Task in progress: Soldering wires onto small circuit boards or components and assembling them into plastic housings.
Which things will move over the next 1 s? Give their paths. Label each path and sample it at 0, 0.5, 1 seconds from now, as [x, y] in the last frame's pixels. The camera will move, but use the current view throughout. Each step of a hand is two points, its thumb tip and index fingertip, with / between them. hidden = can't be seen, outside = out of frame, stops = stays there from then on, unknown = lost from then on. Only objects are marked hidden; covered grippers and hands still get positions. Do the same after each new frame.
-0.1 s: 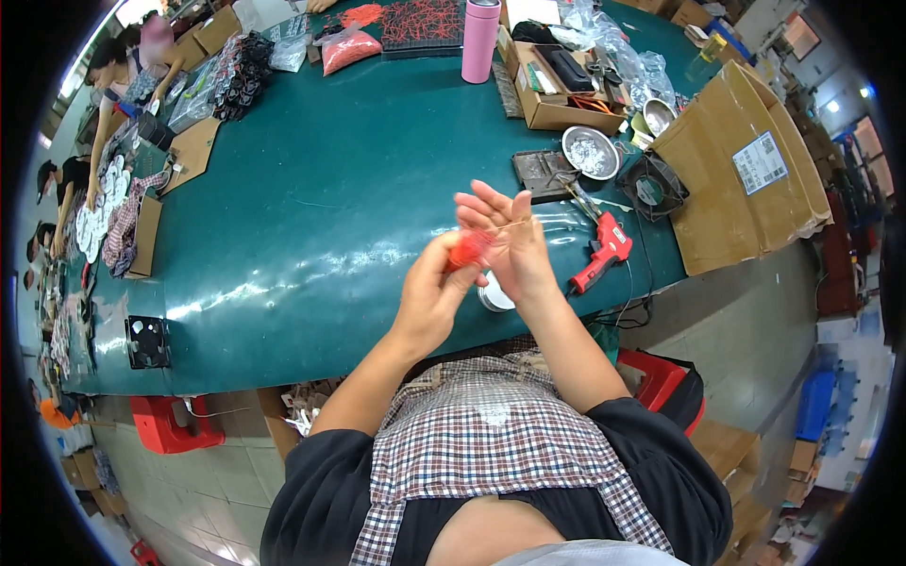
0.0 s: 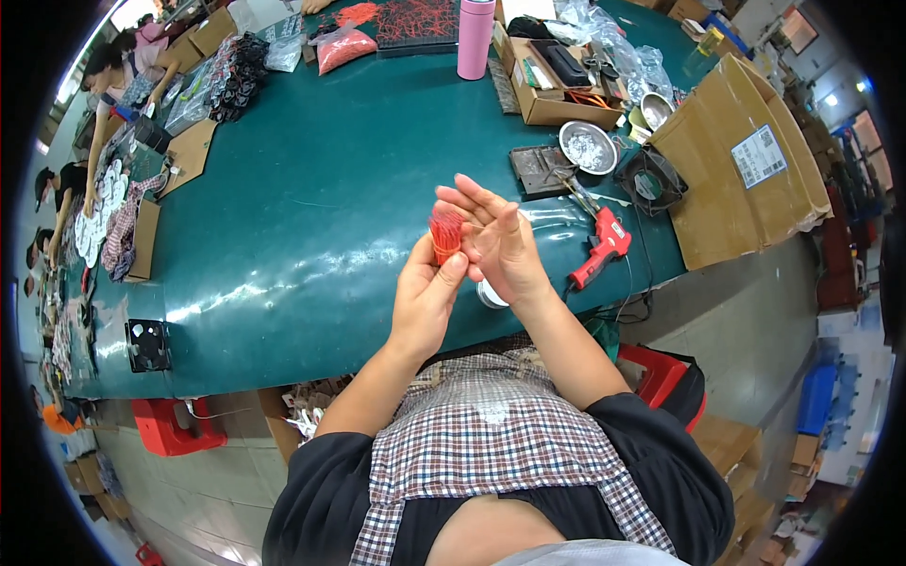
bundle of short red wires: [446, 236] [476, 271] [393, 226]
left hand: [465, 256]/[472, 230] [447, 267]/[461, 249] [402, 245]/[395, 230]
right hand: [518, 201]/[461, 182] [479, 238]/[442, 212] [487, 244]/[474, 236]

